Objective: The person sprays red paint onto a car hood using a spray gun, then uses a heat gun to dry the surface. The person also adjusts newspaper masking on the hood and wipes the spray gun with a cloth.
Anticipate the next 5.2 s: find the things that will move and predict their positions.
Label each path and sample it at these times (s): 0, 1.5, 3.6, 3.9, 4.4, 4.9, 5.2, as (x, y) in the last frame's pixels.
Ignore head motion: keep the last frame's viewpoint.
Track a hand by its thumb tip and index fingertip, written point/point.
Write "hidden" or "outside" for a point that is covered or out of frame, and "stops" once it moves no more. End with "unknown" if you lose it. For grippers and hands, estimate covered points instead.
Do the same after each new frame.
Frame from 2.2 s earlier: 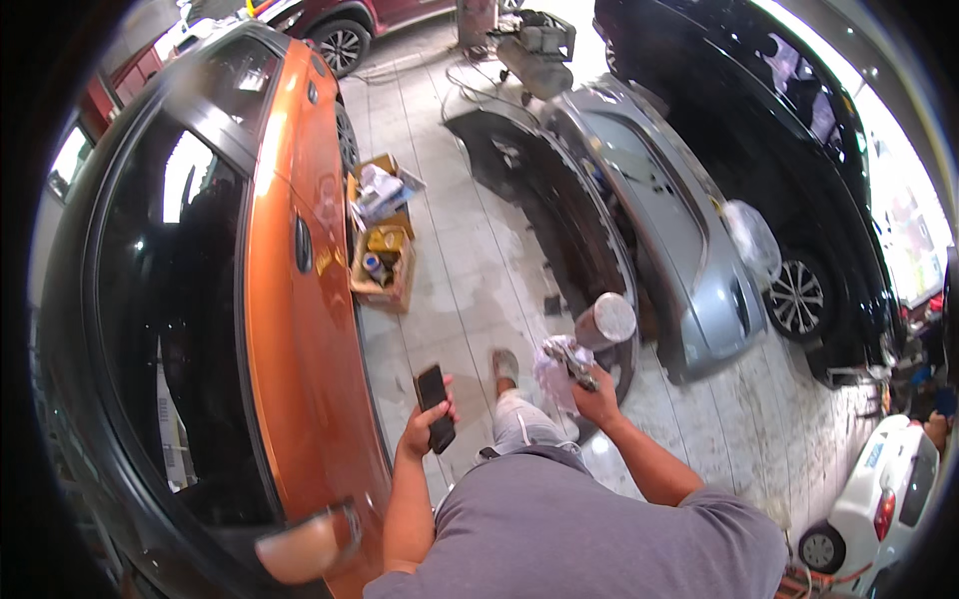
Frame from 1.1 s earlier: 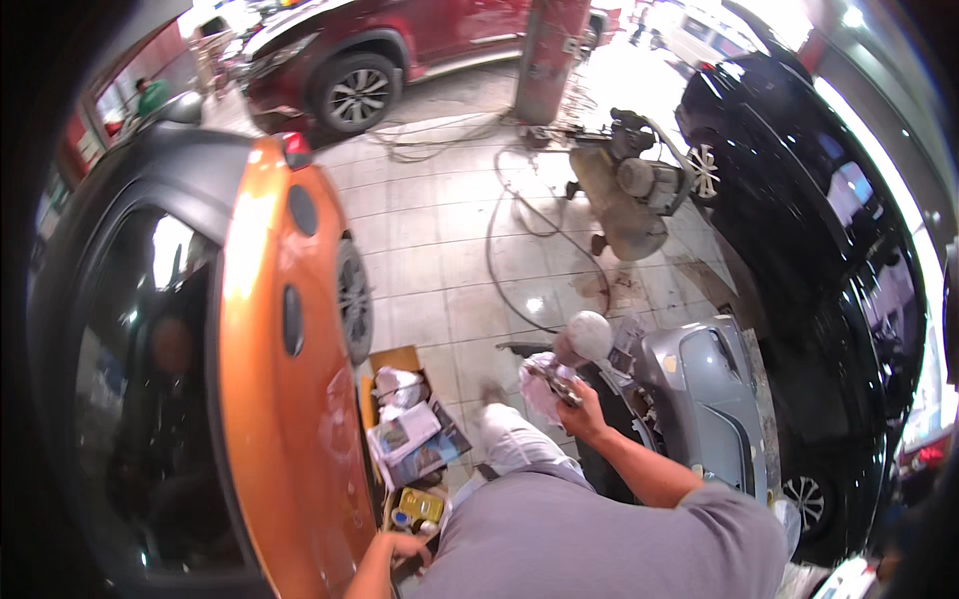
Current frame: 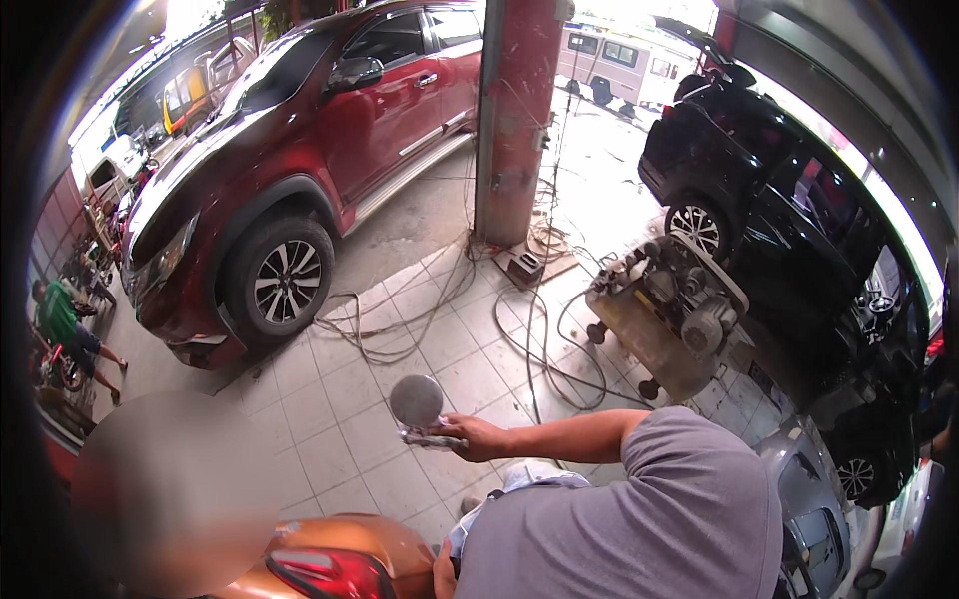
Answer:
metal spray gun with cup: (421, 419) (149, 368) (124, 249) (136, 228) (158, 207) (187, 187) (196, 184)
clean white cloth: (426, 436) (153, 380) (110, 281) (129, 245) (154, 213) (175, 175) (209, 122)
left hand: (461, 550)/(459, 550) (227, 469)/(233, 477) (111, 275)/(114, 276) (132, 233)/(135, 237) (157, 210)/(161, 211) (185, 188)/(185, 190) (197, 183)/(196, 186)
right hand: (452, 445)/(426, 432) (158, 372)/(152, 376) (122, 261)/(121, 254) (132, 238)/(133, 232) (147, 213)/(152, 211) (174, 175)/(178, 175) (206, 122)/(209, 121)

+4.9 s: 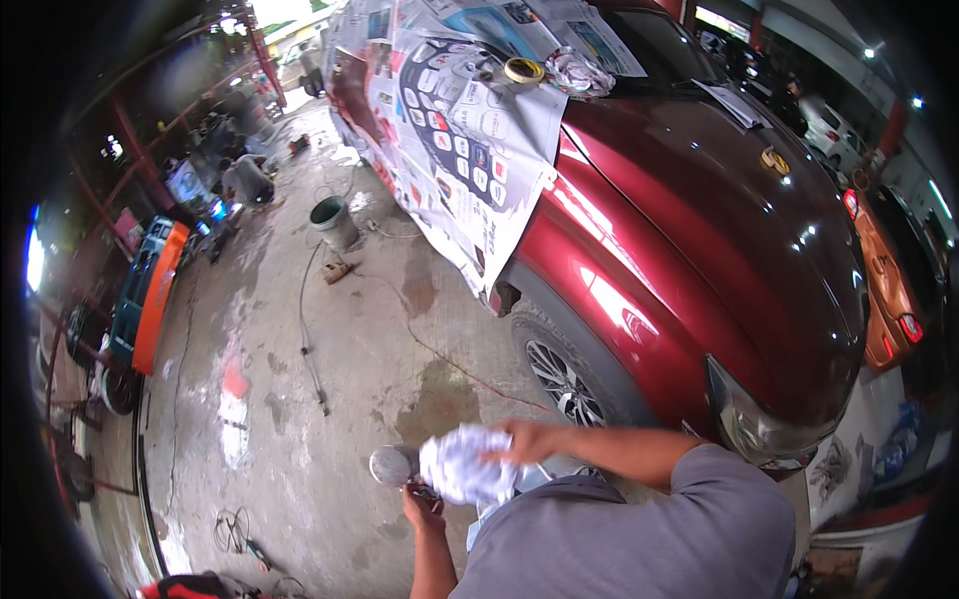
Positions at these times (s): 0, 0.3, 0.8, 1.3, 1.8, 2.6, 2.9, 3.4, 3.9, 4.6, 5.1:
metal spray gun with cup: (405, 476) (359, 461) (310, 489) (295, 490) (300, 479) (199, 399) (181, 377) (169, 323) (206, 255) (252, 252) (232, 298)
clean white cloth: (468, 464) (568, 105) hidden hidden hidden hidden hidden hidden hidden hidden hidden
blue air hose: (304, 344) (304, 344) (304, 344) (304, 344) (307, 369) (222, 329) (213, 308) (209, 319) (225, 331) (217, 282) (195, 272)
left hand: (407, 484)/(419, 484) (355, 458)/(365, 460) (309, 491)/(317, 487) (290, 492)/(298, 486) (298, 480)/(301, 479) (194, 401)/(198, 400) (178, 378)/(183, 374) (166, 323)/(172, 326) (199, 298)/(211, 293) (229, 271)/(238, 279) (218, 300)/(226, 316)
right hand: (481, 459)/(466, 446) (552, 96)/(566, 90) (378, 48)/(379, 39) (304, 350)/(303, 352) (322, 417)/(321, 422) (224, 366)/(221, 369) (209, 355)/(208, 356) (175, 334)/(182, 328) (197, 280)/(203, 284) (249, 260)/(249, 268) (232, 301)/(237, 308)

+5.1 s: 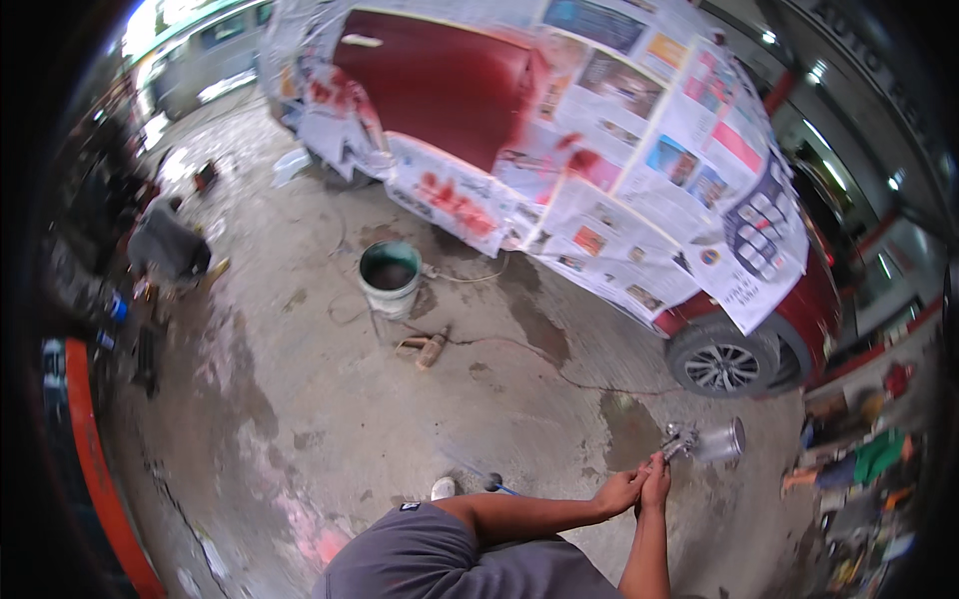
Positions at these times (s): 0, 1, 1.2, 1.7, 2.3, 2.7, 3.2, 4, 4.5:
metal spray gun with cup: (692, 442) (738, 445) (744, 428) (745, 391) (747, 396) (743, 386) (763, 366) (618, 424) (423, 523)
red-stained rag: hidden hidden hidden (823, 218) (792, 204) (788, 196) (814, 187) (588, 481) (404, 582)
blue air hose: (494, 484) (647, 515) (672, 495) (709, 380) (701, 382) (704, 379) (726, 362) (522, 400) (444, 456)
left hand: (646, 471)/(639, 479) (691, 491)/(689, 491) (702, 476)/(699, 478) (807, 255)/(807, 254) (786, 192)/(785, 187) (778, 187)/(778, 180) (817, 178)/(808, 169) (572, 443)/(560, 446) (406, 531)/(404, 534)
right hand: (660, 451)/(651, 456) (720, 450)/(716, 448) (729, 439)/(730, 431) (731, 396)/(739, 388) (735, 388)/(739, 391) (733, 382)/(736, 384) (750, 368)/(753, 364) (623, 457)/(612, 436) (447, 555)/(424, 536)

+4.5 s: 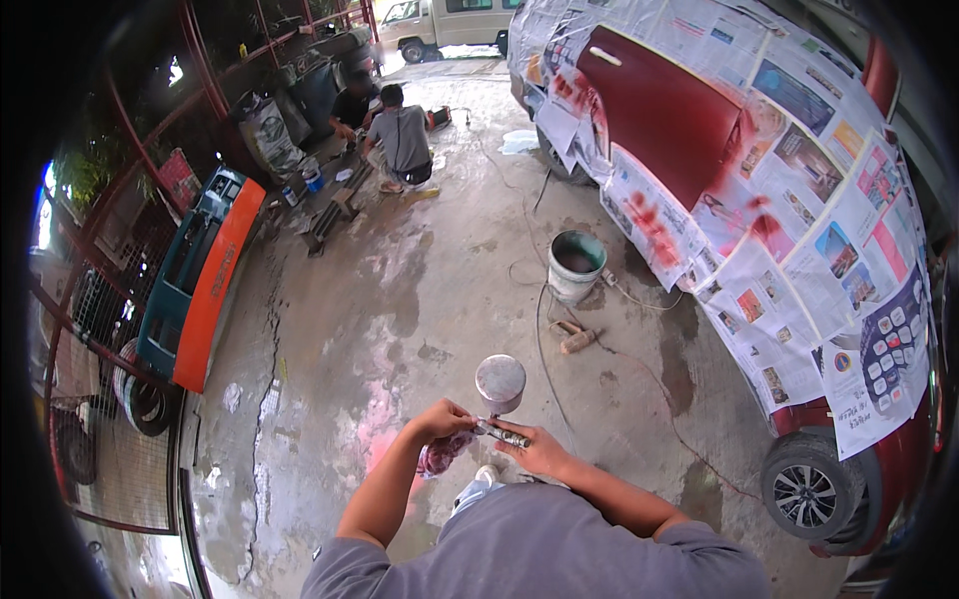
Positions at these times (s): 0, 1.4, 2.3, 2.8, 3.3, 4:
metal spray gun with cup: (499, 410) (444, 397) (428, 409) stops
red-stained rag: (444, 451) (400, 446) (389, 461) stops
blue air hose: (548, 382) (509, 398) (500, 408) (503, 411) stops
left hand: (475, 423)/(471, 427) (429, 411)/(427, 418) (415, 426)/(415, 430) (415, 428)/(415, 432) (418, 429)/(418, 434) (416, 418)/(417, 424)
right hand: (497, 448)/(491, 422) (441, 432)/(439, 411) (428, 446)/(425, 425) stops

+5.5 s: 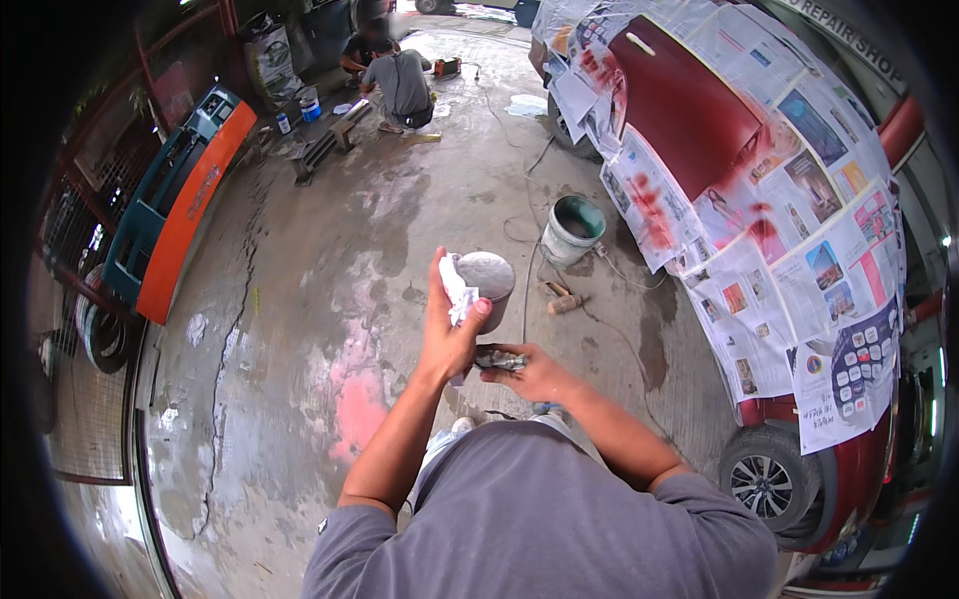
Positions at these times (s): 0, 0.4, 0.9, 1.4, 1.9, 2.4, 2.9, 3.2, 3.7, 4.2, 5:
metal spray gun with cup: (489, 322) (483, 338) (479, 349) (472, 351) (464, 346) (467, 345) (470, 346) (470, 345) (487, 335) (480, 343) (496, 351)
red-stained rag: (457, 294) (431, 332) (438, 395) (430, 398) (425, 399) (429, 396) (430, 397) (430, 398) (422, 352) (464, 296) (455, 310)
blue air hose: (526, 311) (535, 323) (540, 335) (539, 342) (536, 335) (535, 332) (532, 334) (532, 336) (534, 335) (528, 333) (488, 422)
left hand: (482, 295)/(446, 250) (423, 284)/(437, 296) (462, 362)/(459, 359) (455, 364)/(450, 364) (446, 358)/(439, 362) (450, 357)/(442, 360) (450, 359)/(443, 361) (450, 360)/(444, 361) (415, 313)/(418, 318) (487, 314)/(450, 272) (442, 320)/(473, 296)
right hand: (484, 377)/(480, 358) (484, 389)/(479, 361) (478, 397)/(477, 373) (472, 398)/(474, 377) (465, 391)/(465, 369) (468, 390)/(467, 368) (469, 393)/(469, 370) (470, 392)/(470, 369) (475, 380)/(476, 355) (472, 397)/(468, 380) (501, 415)/(482, 388)

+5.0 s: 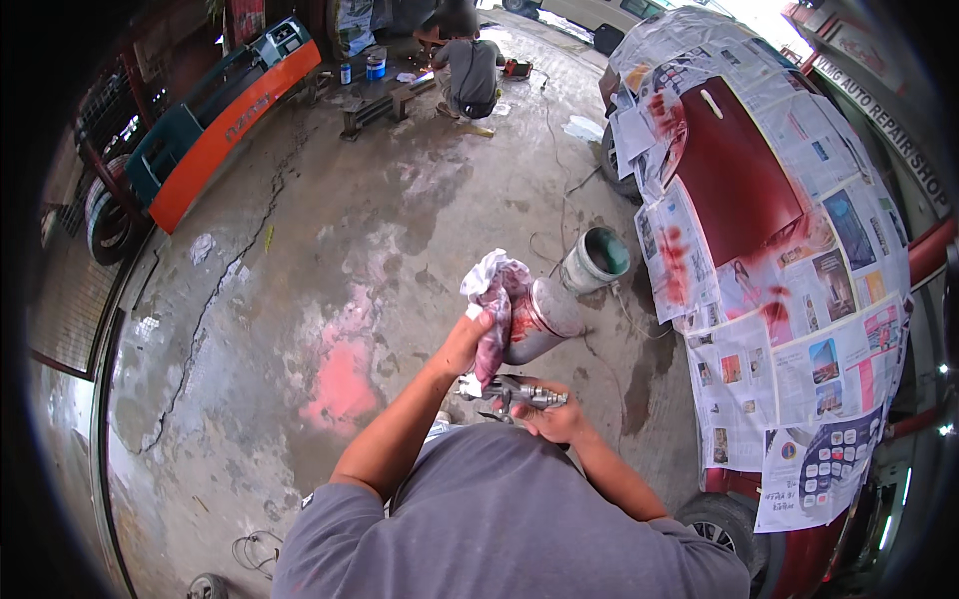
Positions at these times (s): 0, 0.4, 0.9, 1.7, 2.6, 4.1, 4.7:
metal spray gun with cup: (521, 350) (512, 342) (513, 348) (533, 329) (507, 337) (467, 359) (475, 369)
red-stained rag: (493, 299) (472, 290) (488, 293) (434, 334) (454, 349) (473, 280) (505, 309)
blue air hose: (494, 418) hidden hidden (515, 413) (489, 413) (525, 324) (546, 294)
left hand: (482, 306)/(510, 291) (492, 335)/(491, 338) (497, 286)/(510, 290) (431, 305)/(461, 307) (473, 348)/(465, 365) (450, 275)/(502, 300) (505, 309)/(492, 265)
right hand: (510, 415)/(496, 384) (506, 408)/(491, 377) (511, 411)/(493, 375) (525, 386)/(519, 349) (498, 387)/(498, 356) (476, 422)/(457, 387) (468, 389)/(470, 374)

